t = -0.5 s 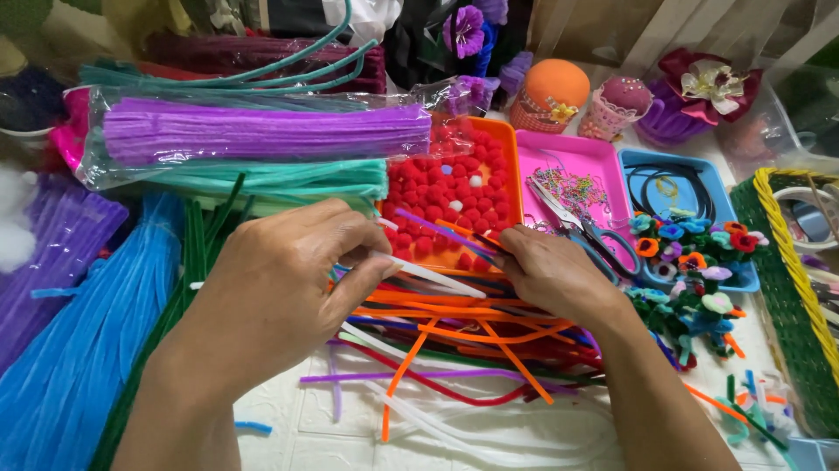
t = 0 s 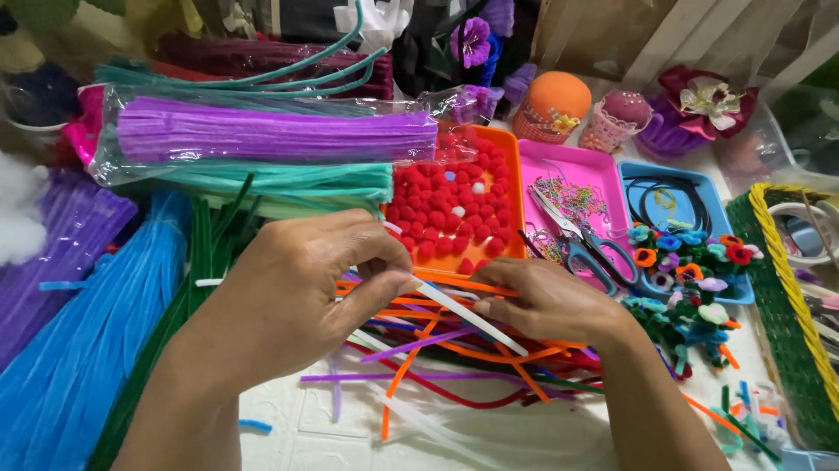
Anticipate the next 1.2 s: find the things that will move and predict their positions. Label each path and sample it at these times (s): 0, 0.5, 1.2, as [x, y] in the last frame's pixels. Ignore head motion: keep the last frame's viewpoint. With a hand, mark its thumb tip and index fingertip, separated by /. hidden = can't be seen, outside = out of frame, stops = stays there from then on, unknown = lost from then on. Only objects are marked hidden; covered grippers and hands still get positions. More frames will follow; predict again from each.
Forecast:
short white pipe cleaner: [465, 314] [483, 266] hidden
short orange pipe cleaner: [490, 230] [510, 219] hidden
black pipe cleaner: [532, 247] [569, 293] [545, 264]
left hand: [417, 278]/[408, 275] [439, 243]/[434, 245] [422, 293]/[396, 287]
right hand: [472, 305]/[486, 302] [540, 247]/[539, 266] [568, 339]/[553, 302]

